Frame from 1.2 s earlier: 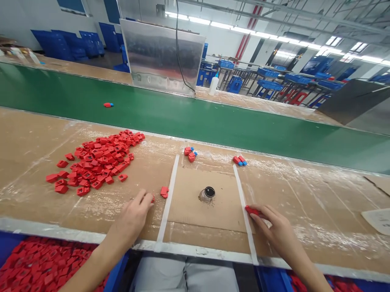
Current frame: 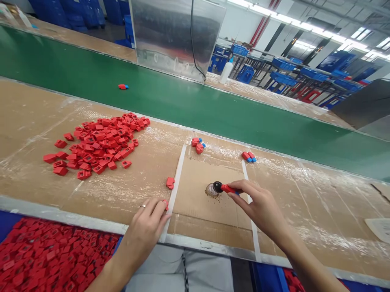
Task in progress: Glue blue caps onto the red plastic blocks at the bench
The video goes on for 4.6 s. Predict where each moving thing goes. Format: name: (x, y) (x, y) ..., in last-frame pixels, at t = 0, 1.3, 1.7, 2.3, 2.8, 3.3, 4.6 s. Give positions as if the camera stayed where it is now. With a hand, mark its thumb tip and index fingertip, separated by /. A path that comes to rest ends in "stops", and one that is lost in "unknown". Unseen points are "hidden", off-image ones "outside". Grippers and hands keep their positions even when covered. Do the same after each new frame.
red block with blue cap: (230, 189) (227, 191) (227, 189) (228, 185) (211, 209) (207, 213) (204, 215)
red hollow plastic block: (166, 208) (196, 207) (201, 209) (199, 210) (199, 212) (199, 214) (198, 215)
left hand: (167, 212)/(168, 211) (200, 214)/(198, 202) (205, 215)/(203, 202) (201, 216)/(201, 204) (203, 220)/(203, 206) (203, 222)/(205, 209) (203, 220)/(207, 223)
right hand: (232, 192)/(228, 189) (230, 193)/(225, 190) (230, 192)/(225, 189) (231, 189)/(227, 185) (216, 212)/(211, 208) (212, 217)/(207, 216) (212, 220)/(203, 219)

